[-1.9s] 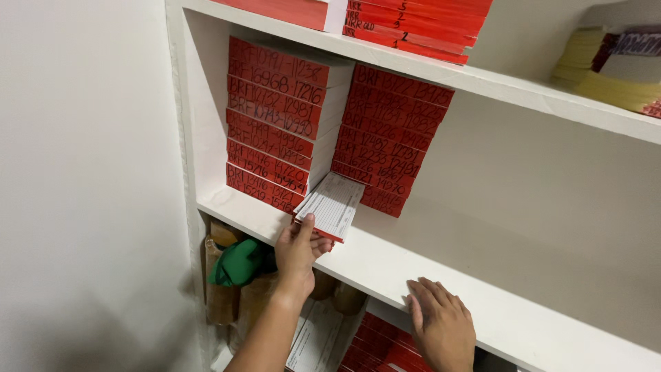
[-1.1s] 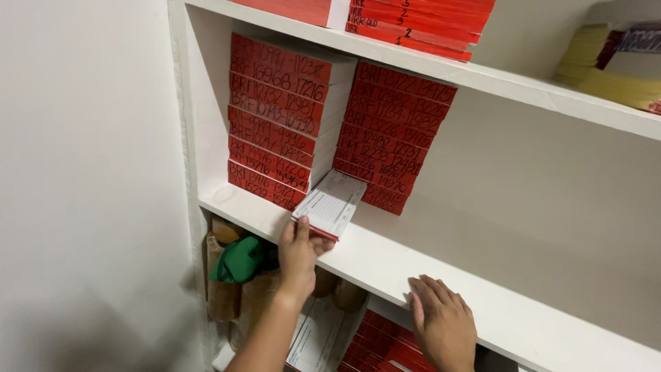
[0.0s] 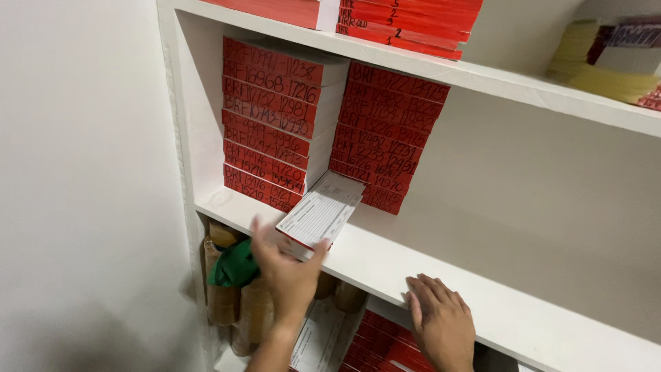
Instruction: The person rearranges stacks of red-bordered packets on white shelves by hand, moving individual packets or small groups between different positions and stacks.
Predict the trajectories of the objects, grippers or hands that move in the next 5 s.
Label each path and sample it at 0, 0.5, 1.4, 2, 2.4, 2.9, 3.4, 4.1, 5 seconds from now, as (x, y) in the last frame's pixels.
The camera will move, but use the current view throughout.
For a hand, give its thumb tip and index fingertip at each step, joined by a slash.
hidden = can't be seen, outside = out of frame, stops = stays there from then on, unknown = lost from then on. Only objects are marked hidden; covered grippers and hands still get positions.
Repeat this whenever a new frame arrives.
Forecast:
red-edged printed form pads: (321, 212) (313, 238) (309, 339) (312, 335) (312, 334) (311, 332) (318, 319) stops
red-edged white pads: hidden hidden (322, 206) (322, 206) (322, 206) (322, 206) (322, 206) (328, 200) (332, 228)
left hand: (325, 243)/(254, 218) (302, 252)/(299, 241) (296, 361)/(294, 361) (308, 367)/outside (301, 362)/outside (299, 362)/outside (300, 255)/(292, 252) (342, 234)/(287, 202) (315, 248)/(282, 220)

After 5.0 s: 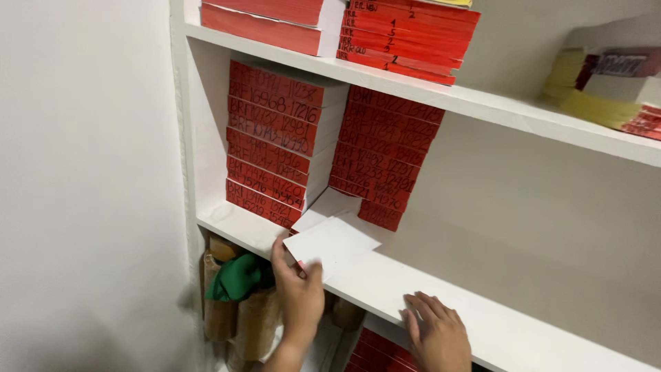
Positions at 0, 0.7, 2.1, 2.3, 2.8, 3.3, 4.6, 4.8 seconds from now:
red-edged white pads: (333, 244) (412, 282) outside outside (316, 349) (312, 351) (317, 348) (317, 348)
left hand: (316, 264)/(283, 235) (367, 266)/(369, 250) outside outside outside outside/(283, 370) outside outside
right hand: (406, 313)/(407, 297) (446, 288)/(450, 284) (429, 290)/(429, 285) (426, 294)/(427, 292) (429, 295)/(428, 296) stops

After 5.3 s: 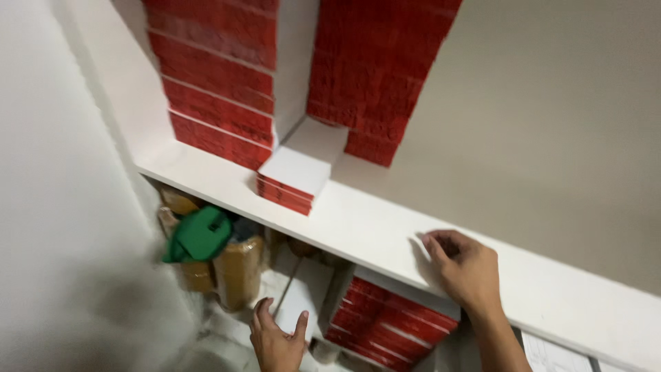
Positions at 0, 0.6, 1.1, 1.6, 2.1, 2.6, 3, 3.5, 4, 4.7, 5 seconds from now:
red-edged white pads: (305, 156) (314, 158) (310, 156) (304, 168) (286, 215) outside (283, 324) (294, 303) (296, 303) (304, 310) (304, 310)
left hand: (303, 314)/(270, 299) (299, 187)/(290, 166) (298, 158)/(272, 151) (283, 178)/(256, 158) (271, 230)/(277, 217) outside (282, 337)/(284, 322) (290, 336)/(281, 333) (293, 333)/(279, 324) (294, 328)/(265, 319) (282, 282)/(284, 289)

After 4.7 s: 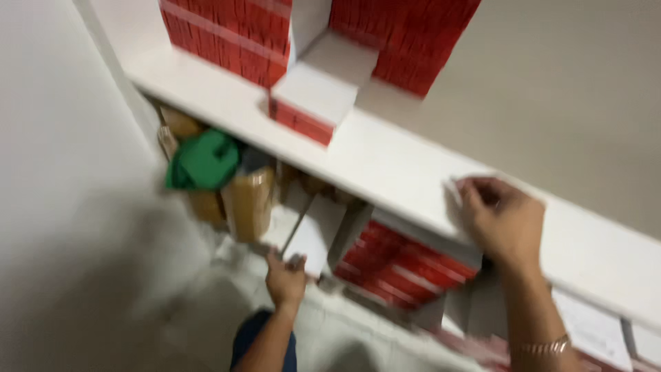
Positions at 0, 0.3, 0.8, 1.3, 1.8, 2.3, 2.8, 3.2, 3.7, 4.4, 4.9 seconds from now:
red-edged white pads: (325, 79) (325, 79) (335, 72) (331, 81) (317, 107) (311, 124) (262, 282) (297, 260) (311, 240) (316, 236) (318, 236)
left hand: (305, 258)/(275, 248) (295, 213)/(297, 220) (356, 127)/(268, 69) (344, 137)/(265, 83) (303, 125)/(252, 120) (295, 151)/(291, 129) (228, 313)/(231, 294) (286, 275)/(282, 278) (299, 271)/(292, 270) (311, 270)/(284, 254) (326, 279)/(281, 250)

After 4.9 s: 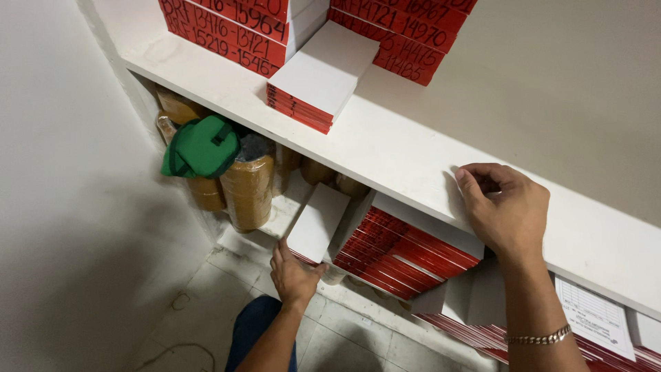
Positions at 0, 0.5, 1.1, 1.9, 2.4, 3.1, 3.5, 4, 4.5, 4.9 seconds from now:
red-edged white pads: (318, 223) (318, 224) (319, 224) (319, 239) (319, 239) (319, 239) (319, 239) (319, 239) hidden hidden
red-edged white pads: (324, 68) (324, 68) (324, 68) (329, 53) (316, 69) (304, 100) (282, 182) (283, 252) (312, 225) (314, 224)
left hand: (327, 267)/(282, 238) (324, 266)/(280, 240) (324, 265)/(280, 241) (349, 116)/(263, 67) (337, 118)/(263, 77) (283, 125)/(285, 112) (245, 207)/(253, 189) (264, 269)/(264, 252) (315, 264)/(268, 242) (318, 264)/(276, 245)

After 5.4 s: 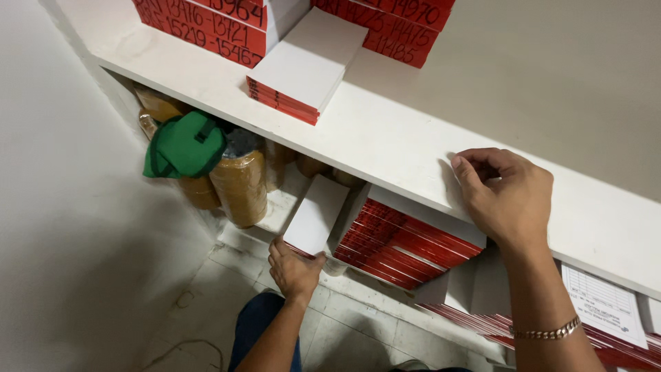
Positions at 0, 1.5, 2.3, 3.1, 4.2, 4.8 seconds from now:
red-edged white pads: (316, 215) (292, 257) (292, 257) (292, 257) hidden hidden
red-edged white pads: (309, 58) (292, 51) (279, 136) (280, 266) (310, 214) (311, 215)
left hand: (322, 256)/(280, 237) (267, 189)/(248, 159) (261, 151)/(279, 154) (265, 283)/(262, 254) (282, 241)/(287, 233) (278, 251)/(284, 236)
right hand: (460, 162)/(458, 163) (296, 129)/(301, 79) (316, 205)/(307, 171) (292, 292)/(317, 256) (312, 258)/(324, 248) (298, 270)/(323, 248)

